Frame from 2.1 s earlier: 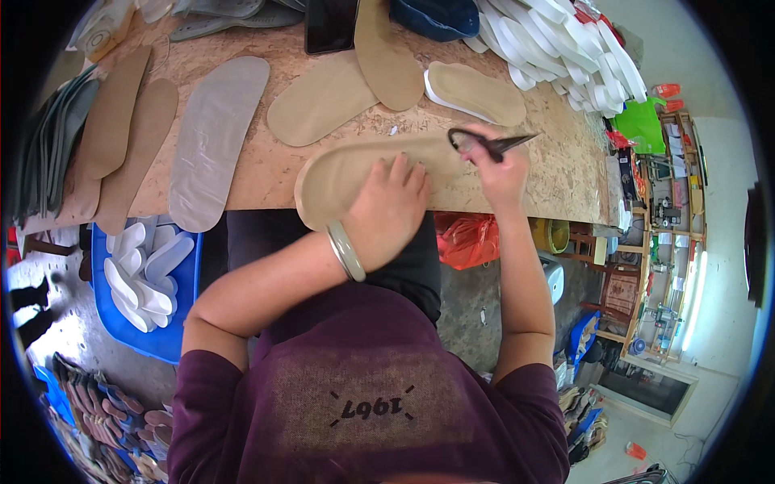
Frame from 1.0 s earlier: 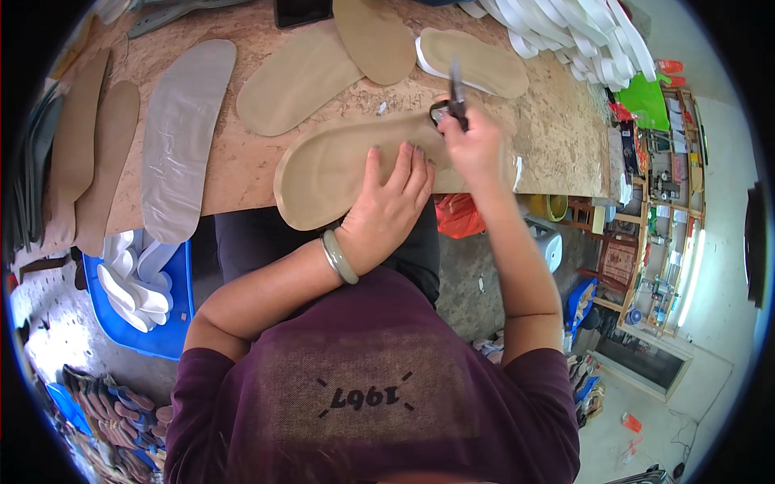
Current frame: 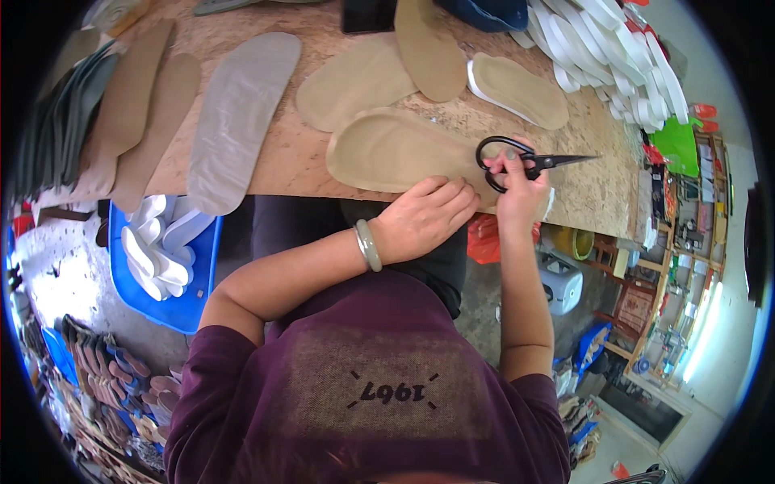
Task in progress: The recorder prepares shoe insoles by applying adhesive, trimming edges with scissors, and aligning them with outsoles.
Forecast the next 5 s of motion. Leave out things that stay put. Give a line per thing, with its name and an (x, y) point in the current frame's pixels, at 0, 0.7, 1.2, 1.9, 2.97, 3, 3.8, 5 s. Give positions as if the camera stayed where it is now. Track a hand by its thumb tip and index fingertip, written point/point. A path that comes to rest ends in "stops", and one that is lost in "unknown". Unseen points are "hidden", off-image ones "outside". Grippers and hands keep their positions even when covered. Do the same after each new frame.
black-handled scissors: (530, 162) (492, 127) (361, 117) (512, 173) (570, 173) stops
white sole with tan lining: (426, 157) (430, 155) (420, 163) (479, 177) (589, 135) (590, 136) (564, 136) (564, 136)
white sole with tan lining: (517, 91) (517, 91) (517, 91) (517, 91) (590, 183) (591, 180) (585, 125) (590, 132)
shiny insole-shaped plastic film: (240, 121) (240, 121) (240, 121) (240, 121) (240, 121) (240, 121) (240, 121) (258, 121)
tan fabric insole: (430, 48) (430, 48) (430, 48) (430, 48) (430, 48) (430, 48) (430, 48) (433, 31)
left hand: (454, 226)/(475, 198) (431, 208)/(452, 183) (425, 207)/(446, 191) (408, 202)/(432, 195) (570, 171)/(573, 134) (569, 175)/(574, 137) (409, 237)/(411, 203) (230, 75)/(222, 65)
right hand: (508, 151)/(511, 136) (454, 130)/(447, 113) (391, 121)/(379, 116) (494, 149)/(493, 131) (600, 202)/(592, 185) (603, 200)/(594, 183) (577, 160)/(586, 147) (424, 92)/(423, 61)

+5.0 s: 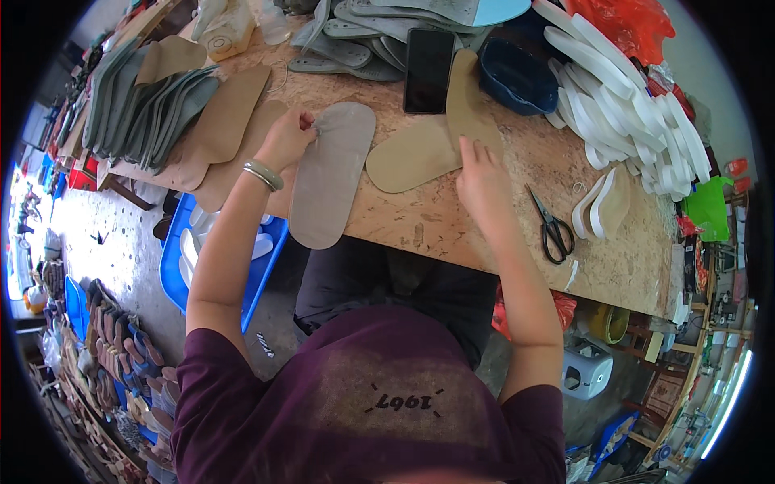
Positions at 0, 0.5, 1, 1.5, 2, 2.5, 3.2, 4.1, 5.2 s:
shiny insole-shaped plastic film: (329, 173) (283, 149) stops
tan fabric insole: (472, 115) (482, 157) (505, 240) (502, 251) (498, 254) (497, 255) (495, 257) (492, 261) (479, 263)
left hand: (312, 130)/(306, 119) (479, 199)/(504, 168) (503, 239)/(528, 212) (490, 238)/(515, 221) (484, 239)/(510, 221) (486, 243)/(510, 225) (486, 234)/(492, 225) (483, 240)/(491, 231) (475, 236)/(478, 239)
right hand: (464, 168)/(464, 141) (511, 212)/(503, 197) (527, 227)/(525, 221) (510, 237)/(503, 229) (509, 237)/(499, 230) (507, 238)/(498, 233) (506, 236)/(497, 232) (500, 236)/(493, 237) (487, 257)/(499, 249)

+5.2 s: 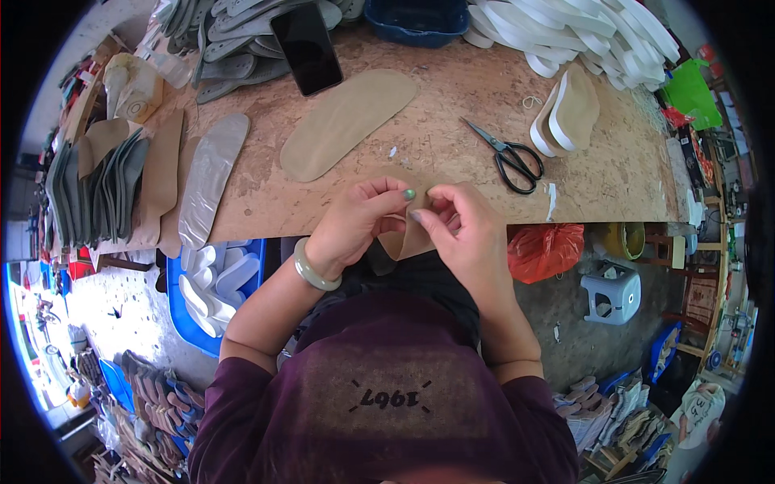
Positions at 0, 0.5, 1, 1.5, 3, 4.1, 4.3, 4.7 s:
tan fabric insole: (409, 224) (457, 196) (438, 233) (431, 239) (486, 249) (473, 259) (469, 251) (452, 209)
left hand: (404, 194)/(412, 196) (430, 183)/(443, 182) (435, 192)/(446, 193) (429, 201)/(439, 205) (475, 260)/(474, 257) (473, 250)/(473, 247) (472, 252)/(469, 246) (404, 198)/(399, 200)
right hand: (424, 213)/(435, 200) (463, 198)/(466, 182) (459, 201)/(461, 193) (449, 212)/(447, 202) (487, 259)/(484, 255) (489, 252)/(485, 249) (482, 254)/(484, 248) (470, 241)/(442, 177)

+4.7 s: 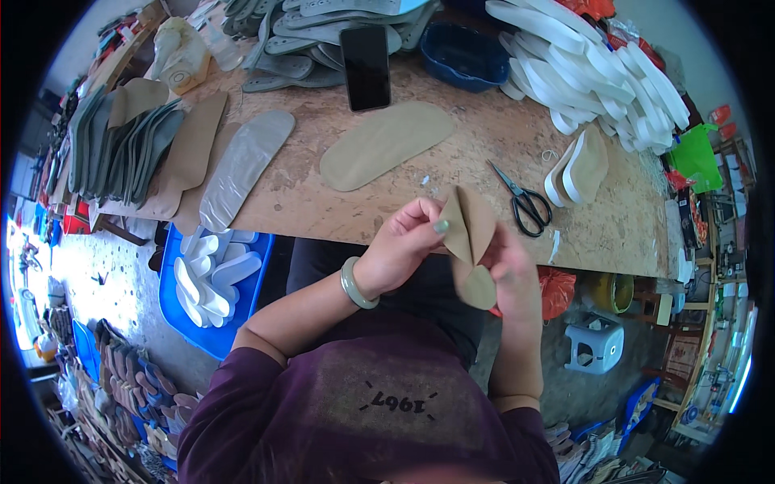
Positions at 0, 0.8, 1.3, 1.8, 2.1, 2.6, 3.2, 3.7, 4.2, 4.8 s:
tan fabric insole: (478, 236) (414, 191) (441, 210) (440, 215) (441, 215) (444, 213) (448, 211) (448, 216) (427, 195) (427, 195)
tan fabric insole: (454, 227) (173, 217) (360, 127) (383, 128) (391, 128) stops
white dimpled sole: (654, 82) (654, 82) (654, 82) (654, 82) (654, 82) (654, 82) (659, 81) (678, 74) (527, 193) (437, 271)
left hand: (438, 220)/(433, 222) (115, 209)/(120, 191) (428, 124)/(422, 110) (441, 126)/(431, 102) (462, 266)/(472, 238) (453, 281)/(467, 240) (466, 273)/(470, 226) (466, 270)/(467, 213) (458, 241)/(454, 208) (394, 266)/(399, 264)
right hand: (494, 263)/(471, 208) (478, 205)/(477, 190) (518, 239)/(531, 216) (453, 194)/(456, 187) (450, 193)/(451, 187) (471, 177)/(464, 167) (672, 121)/(677, 112) (673, 103)/(680, 103) (443, 261)/(460, 225) (479, 300)/(488, 251)

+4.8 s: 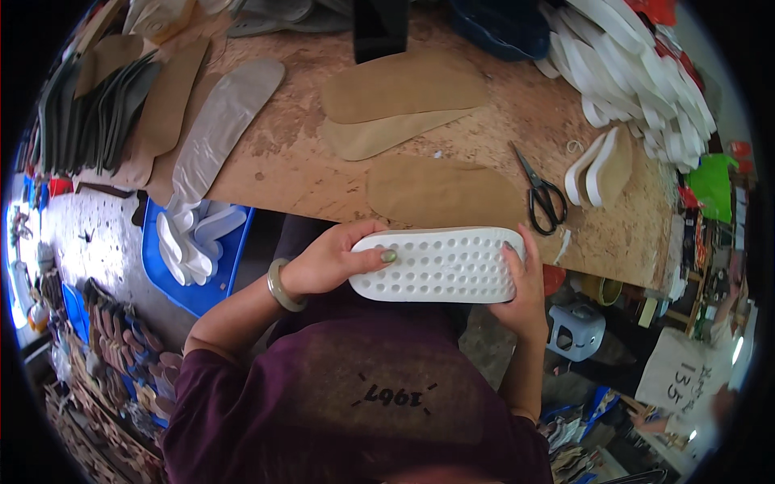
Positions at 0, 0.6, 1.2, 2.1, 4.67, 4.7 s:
tan fabric insole: (444, 194) (454, 197) (421, 192) (427, 191) (346, 223) (346, 223)
white dimpled sole: (437, 265) (454, 189) (453, 216) (458, 262) (419, 213) (419, 213)
left hand: (390, 257)/(396, 251) (378, 211)/(394, 189) (368, 222)/(385, 192) (377, 274)/(401, 221) (338, 239)/(330, 220) (338, 239)/(330, 220)
right hand: (477, 295)/(496, 247) (502, 232)/(522, 200) (457, 251)/(428, 219) (443, 296)/(441, 259) (455, 257)/(465, 206) (456, 256)/(465, 206)

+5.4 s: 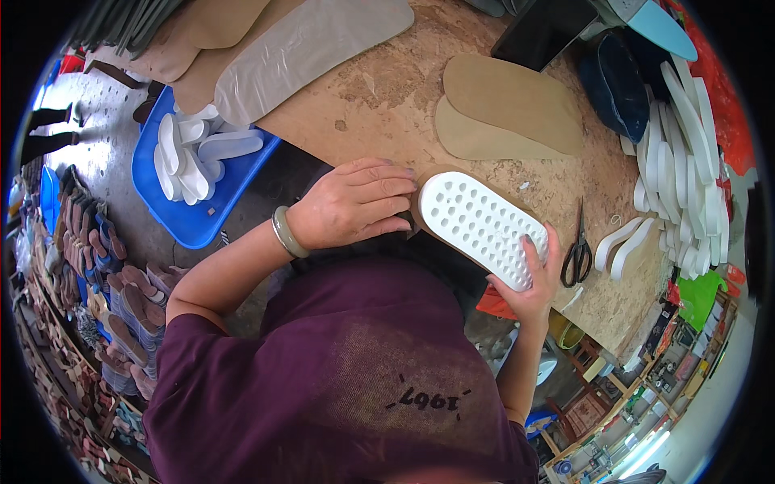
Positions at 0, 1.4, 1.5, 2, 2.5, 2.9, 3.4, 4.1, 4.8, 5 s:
tan fabric insole: (418, 213) (521, 278) (521, 278) (524, 278) (500, 243) (510, 242) (511, 226) (501, 220) (503, 219) (509, 229)
white dimpled sole: (484, 229) (495, 231) (495, 230) (493, 230) (499, 233) (506, 234) (514, 232) (500, 222) (503, 222) (512, 235)
left hand: (402, 224)/(407, 203) (446, 235)/(495, 213) (445, 234)/(495, 212) (443, 236)/(489, 216) (445, 239)/(487, 216) (457, 245)/(504, 217) (490, 179)/(497, 158) (456, 282)/(493, 247) (447, 247)/(483, 231) (482, 237)/(505, 200)
right hand: (491, 276)/(523, 237) (522, 284)/(542, 286) (522, 285)/(542, 286) (525, 289)/(539, 285) (515, 288)/(528, 276) (533, 290)/(544, 271) (532, 289)/(560, 269) (489, 276)/(531, 237) (496, 252)/(546, 216) (532, 249)/(571, 224)

